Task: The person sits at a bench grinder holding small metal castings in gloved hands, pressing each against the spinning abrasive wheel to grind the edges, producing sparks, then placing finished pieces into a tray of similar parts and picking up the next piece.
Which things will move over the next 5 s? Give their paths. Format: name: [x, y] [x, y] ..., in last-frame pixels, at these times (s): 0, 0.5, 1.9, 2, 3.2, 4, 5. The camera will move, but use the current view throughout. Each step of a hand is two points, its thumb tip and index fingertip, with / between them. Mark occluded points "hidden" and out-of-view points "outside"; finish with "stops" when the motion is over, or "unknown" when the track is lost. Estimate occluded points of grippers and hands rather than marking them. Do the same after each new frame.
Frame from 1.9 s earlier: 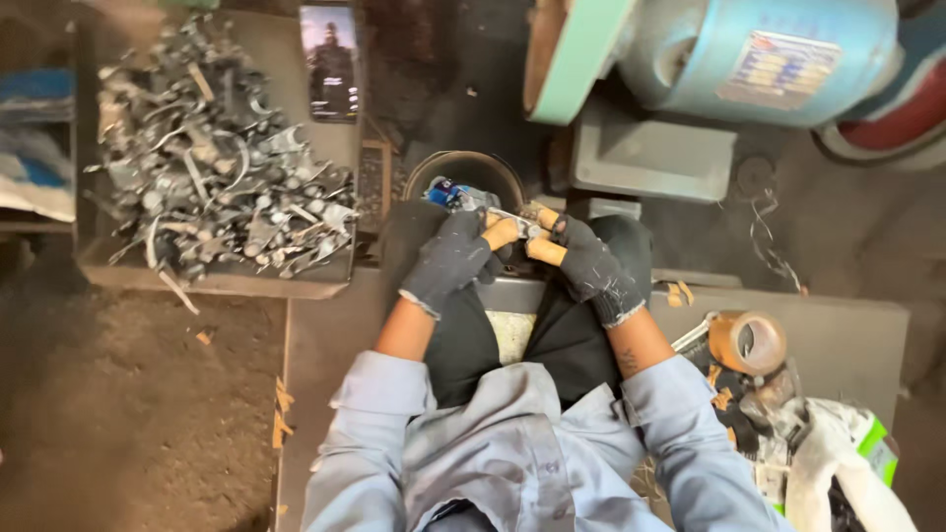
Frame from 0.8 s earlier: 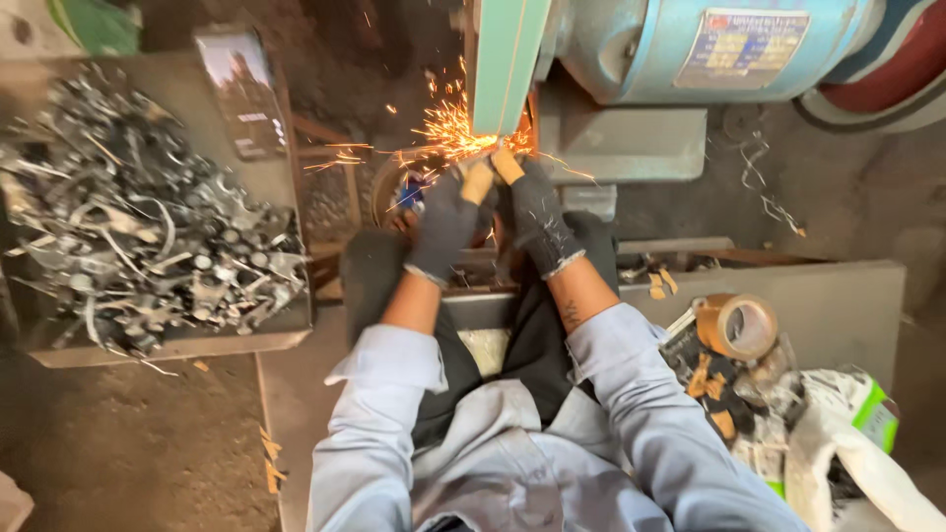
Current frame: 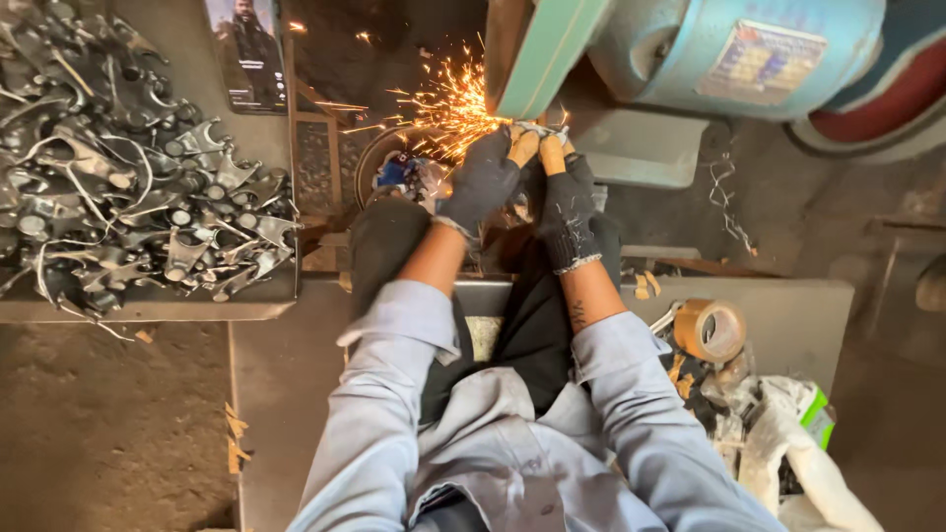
forked metal casting: [535, 130] [503, 138] [491, 122] [494, 121] [505, 186] [505, 138] [525, 210]
left hand: [538, 138]/[534, 132] [492, 167]/[488, 146] [495, 133]/[499, 120] [493, 129]/[497, 120] [495, 230]/[494, 195] [519, 151]/[527, 129] [530, 260]/[529, 209]
right hand: [553, 142]/[550, 126] [509, 143]/[497, 144] [508, 130]/[501, 129] [510, 130]/[503, 126] [492, 211]/[519, 173] [516, 135]/[496, 129] [541, 230]/[524, 195]

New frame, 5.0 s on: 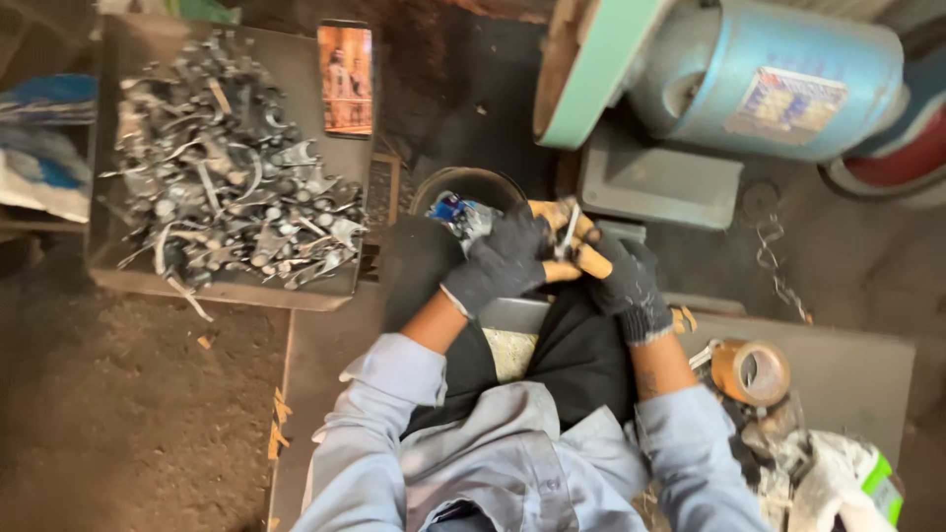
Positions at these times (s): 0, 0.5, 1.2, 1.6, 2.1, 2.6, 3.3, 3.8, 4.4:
forked metal casting: [568, 231] [553, 171] [533, 168] [581, 171] [553, 189] hidden hidden hidden hidden
forked metal casting: hidden hidden hidden hidden hidden [463, 200] [541, 161] [560, 163] [563, 164]
left hand: [570, 274]/[572, 229] [555, 190]/[562, 187] [528, 176]/[525, 167] [578, 192]/[575, 188] [420, 160]/[413, 148] [460, 211]/[464, 197] [546, 179]/[532, 178] [558, 162]/[561, 159] [562, 170]/[554, 167]
right hand: [581, 251]/[567, 221] [545, 177]/[541, 192] [545, 176]/[547, 190] [601, 170]/[591, 171] [578, 182]/[578, 172] [498, 217]/[491, 198] [553, 154]/[530, 154] [575, 167]/[565, 168] [576, 169]/[568, 173]

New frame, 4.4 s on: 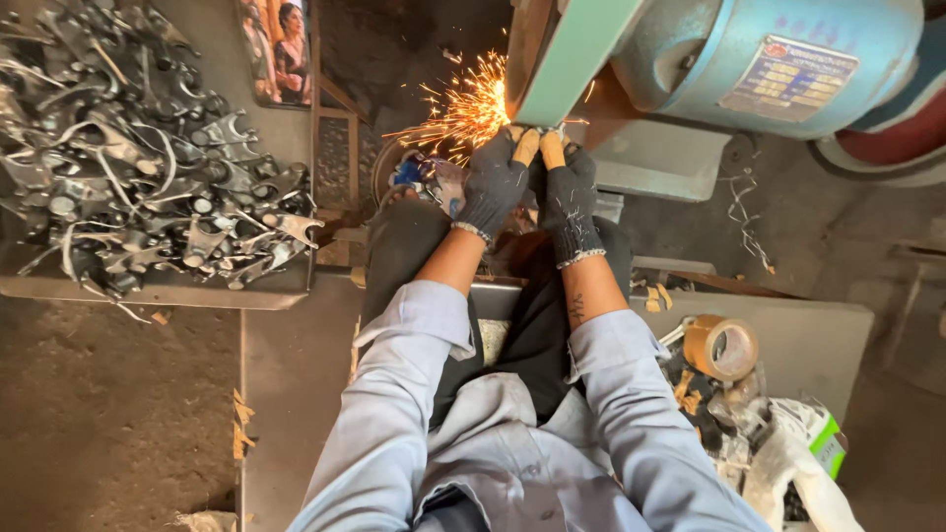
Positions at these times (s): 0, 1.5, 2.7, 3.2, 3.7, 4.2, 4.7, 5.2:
forked metal casting: [538, 132] [508, 129] [531, 131] [527, 129] [548, 131] [527, 185] [523, 151] [532, 186]
left hand: [536, 138]/[528, 134] [499, 151]/[492, 133] [529, 163]/[541, 150] [516, 139]/[515, 133] [550, 138]/[548, 130] [535, 231]/[526, 186] [522, 148]/[541, 142] [516, 219]/[512, 166]
right hand: [552, 137]/[543, 141] [511, 135]/[510, 128] [519, 136]/[519, 144] [535, 138]/[527, 134] [565, 140]/[559, 132] [524, 200]/[543, 172] [510, 169]/[513, 141] [508, 217]/[528, 157]

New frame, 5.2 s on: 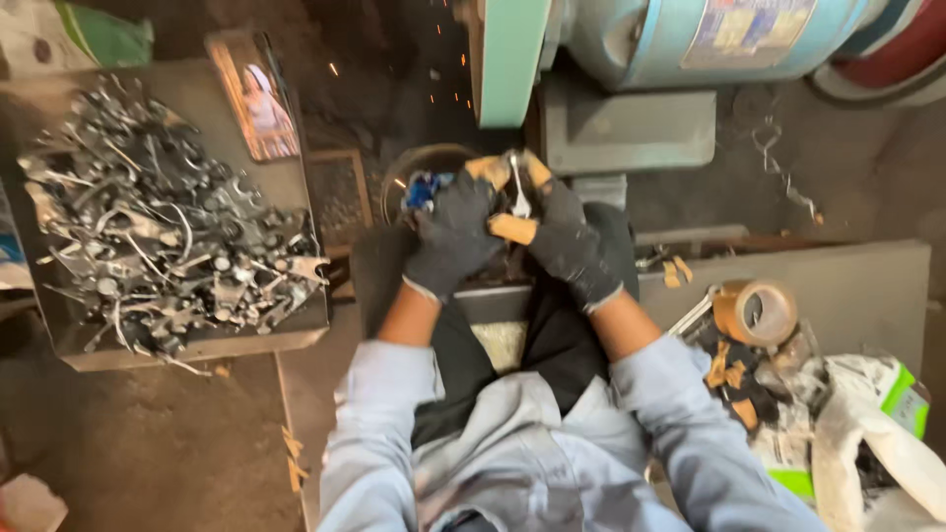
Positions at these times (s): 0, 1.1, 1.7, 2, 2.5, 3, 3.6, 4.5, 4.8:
forked metal casting: [517, 185] [509, 147] [513, 181] [493, 141] [539, 143] [511, 156] hidden hidden hidden
forked metal casting: [306, 267] [306, 267] [306, 267] [306, 267] [306, 267] [306, 267] [283, 245] [502, 199] [489, 134]
left hand: [511, 220]/[496, 170] [503, 133]/[527, 144] [527, 224]/[531, 177] [484, 160]/[483, 149] [535, 170]/[516, 153] [475, 184]/[449, 154] [299, 259]/[294, 240] [492, 214]/[492, 198] [494, 160]/[478, 138]
right hand: [497, 220]/[507, 158] [502, 179]/[503, 149] [527, 178]/[502, 175] [501, 162]/[501, 165] [552, 142]/[544, 141] [549, 138]/[548, 131] [469, 274]/[466, 248] [515, 203]/[486, 203] [495, 128]/[476, 137]

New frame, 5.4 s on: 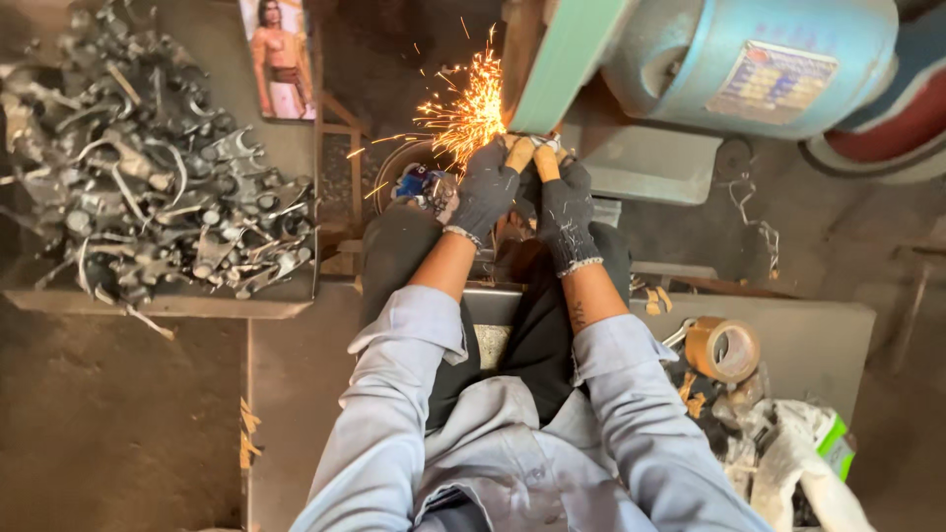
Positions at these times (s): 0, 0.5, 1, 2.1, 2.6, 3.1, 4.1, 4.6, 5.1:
forked metal casting: [534, 140] [535, 137] [537, 185] [520, 142] [521, 155] [518, 141] [548, 143] [537, 188] [526, 152]
left hand: [526, 140]/[532, 142] [531, 141]/[534, 138] [524, 200]/[514, 179] [517, 163]/[510, 156] [523, 169]/[523, 157] [513, 157]/[517, 141] [552, 153]/[545, 145] [536, 223]/[530, 174] [533, 191]/[542, 162]
right hand: [542, 148]/[536, 145] [549, 144]/[543, 143] [539, 181]/[564, 150] [524, 145]/[518, 153] [530, 155]/[521, 146] [518, 146]/[513, 149] [572, 155]/[564, 150] [525, 214]/[539, 169] [531, 161]/[513, 161]

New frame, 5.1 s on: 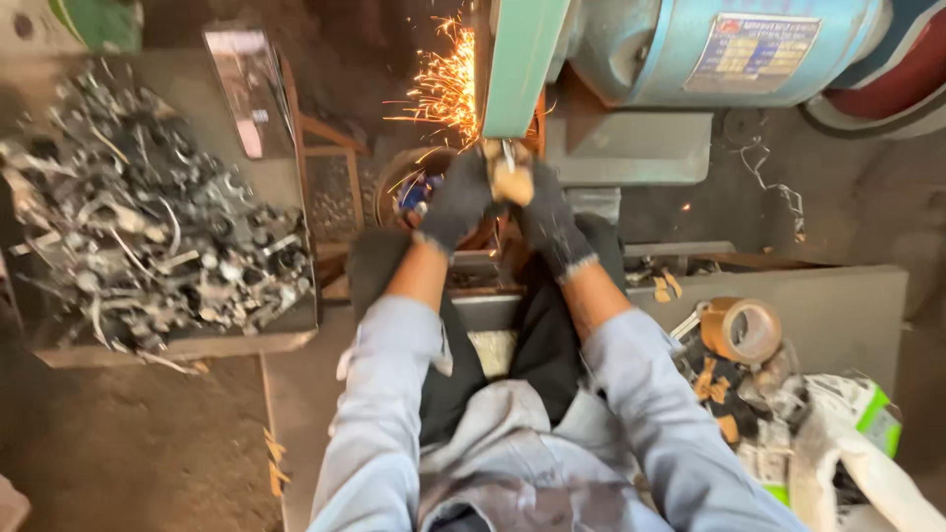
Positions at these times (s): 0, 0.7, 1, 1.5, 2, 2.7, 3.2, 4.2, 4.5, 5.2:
forked metal casting: [508, 154] [523, 226] [515, 156] [515, 190] [483, 150] [539, 124] hidden hidden hidden hidden
forked metal casting: hidden hidden hidden hidden hidden hidden [288, 220] [490, 139] [498, 144] [536, 138]
left hand: [521, 192]/[527, 161] [541, 268]/[530, 202] [520, 164]/[534, 165] [519, 224]/[531, 181] [477, 154]/[474, 147] [543, 134]/[549, 140] [326, 244]/[306, 216] [498, 154]/[490, 148] [487, 155]/[497, 151] [537, 143]/[532, 144]
right hand: [516, 162]/[500, 163] [530, 270]/[525, 236] [510, 208]/[505, 182] [511, 210]/[502, 197] [493, 149]/[495, 155] [553, 103]/[537, 117] [497, 244]/[495, 224] [503, 133]/[480, 143] [503, 156]/[492, 156] [555, 143]/[547, 137]

